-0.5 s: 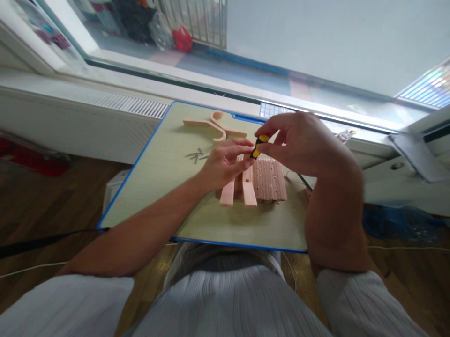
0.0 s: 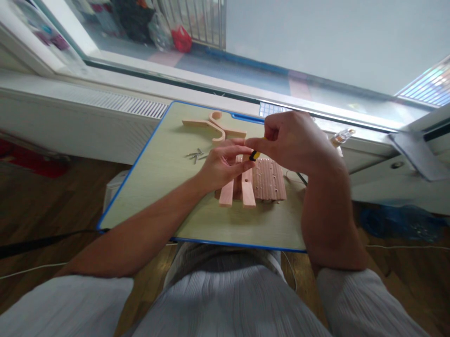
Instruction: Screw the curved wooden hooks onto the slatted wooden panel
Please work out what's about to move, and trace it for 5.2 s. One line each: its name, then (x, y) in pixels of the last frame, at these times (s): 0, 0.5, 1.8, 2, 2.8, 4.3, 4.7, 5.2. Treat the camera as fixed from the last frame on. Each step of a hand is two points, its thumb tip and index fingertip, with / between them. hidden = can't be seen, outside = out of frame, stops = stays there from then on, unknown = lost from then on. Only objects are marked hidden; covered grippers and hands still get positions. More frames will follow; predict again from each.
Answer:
left hand: (257, 166)/(256, 155) (255, 165)/(256, 154) (241, 161)/(255, 152) (239, 161)/(254, 151) (240, 159)/(247, 148) (252, 158)/(253, 143) (255, 159)/(258, 146) (256, 159)/(258, 146)
right hand: (248, 142)/(263, 146) (261, 146)/(254, 142) (258, 143)/(262, 143) (259, 143)/(262, 143) (259, 143)/(262, 142) (250, 134)/(265, 140) (246, 140)/(261, 143) (259, 146)/(252, 144)

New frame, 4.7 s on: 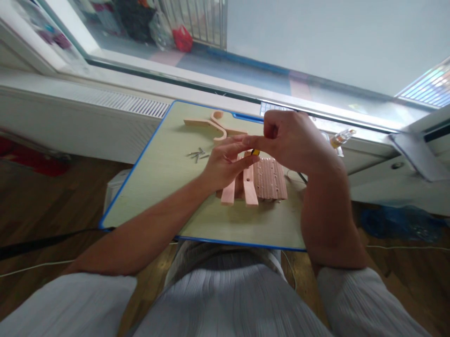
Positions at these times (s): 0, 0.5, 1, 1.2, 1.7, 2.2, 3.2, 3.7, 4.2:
right hand: (249, 140)/(264, 143) (262, 146)/(254, 143) (255, 141)/(269, 143) (253, 140)/(266, 142) (264, 145)/(259, 143) (255, 140)/(266, 143) (255, 142)/(268, 144) (265, 149)/(258, 144) (257, 145)/(264, 145)

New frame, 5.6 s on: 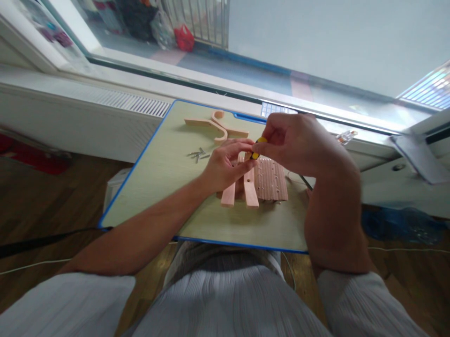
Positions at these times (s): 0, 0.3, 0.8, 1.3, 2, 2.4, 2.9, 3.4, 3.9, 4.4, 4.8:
right hand: (257, 147)/(265, 145) (256, 144)/(266, 144) (264, 150)/(258, 145) (259, 147)/(263, 145) (251, 142)/(266, 145) (250, 144)/(261, 145) (259, 149)/(257, 147) (255, 144)/(264, 145) (251, 143)/(260, 142) (260, 148)/(255, 144) (251, 142)/(266, 145)

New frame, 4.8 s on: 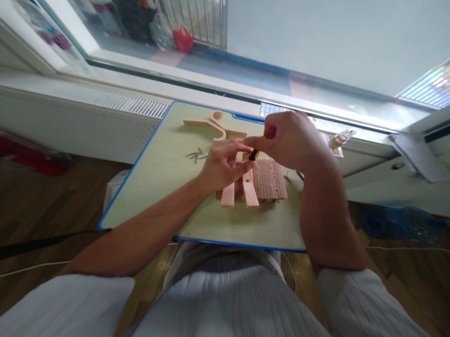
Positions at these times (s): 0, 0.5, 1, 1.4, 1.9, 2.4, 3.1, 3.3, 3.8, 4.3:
right hand: (250, 142)/(264, 144) (260, 149)/(254, 144) (258, 148)/(260, 147) (250, 143)/(262, 145) (250, 147)/(260, 145) (260, 148)/(255, 146) (252, 145)/(260, 143) (258, 154)/(250, 143) (257, 148)/(261, 146) (253, 145)/(265, 147)

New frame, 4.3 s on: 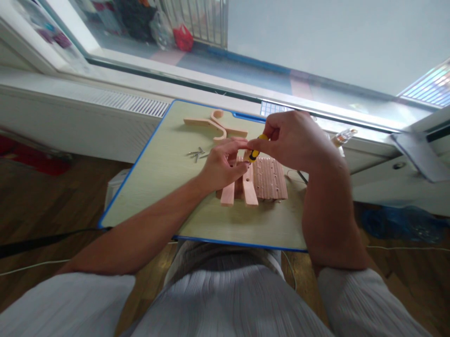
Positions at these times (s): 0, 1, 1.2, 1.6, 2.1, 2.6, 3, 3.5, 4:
left hand: (248, 165)/(255, 150) (256, 162)/(255, 153) stops
right hand: (253, 144)/(265, 146) (256, 147)/(260, 145) (249, 142)/(264, 145) (258, 151)/(255, 141) (262, 148)/(261, 144) (251, 140)/(264, 145) (259, 151)/(256, 145) (250, 142)/(270, 147) (257, 149)/(260, 149)

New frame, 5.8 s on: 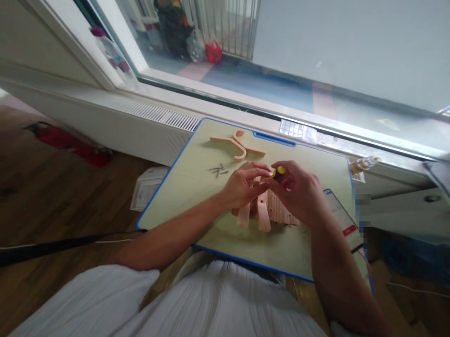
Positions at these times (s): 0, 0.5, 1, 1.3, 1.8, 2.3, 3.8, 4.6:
yellow and black screwdriver: (276, 174) (278, 174) (275, 174) (275, 173) (278, 173) (297, 185) (297, 189) (287, 191)
small metal screw: hidden hidden hidden hidden hidden (226, 172) (260, 198) (261, 199)
left hand: (274, 186)/(273, 179) (275, 188)/(273, 179) (274, 186)/(273, 178) (273, 186)/(271, 180) (263, 179)/(267, 169) (223, 171)/(223, 171) (261, 205)/(264, 203) (261, 205)/(263, 203)
right hand: (268, 180)/(272, 172) (267, 176)/(282, 181) (270, 173)/(275, 172) (268, 171)/(281, 176) (269, 173)/(280, 181) (291, 177)/(294, 185) (292, 180)/(294, 187) (277, 190)/(283, 192)

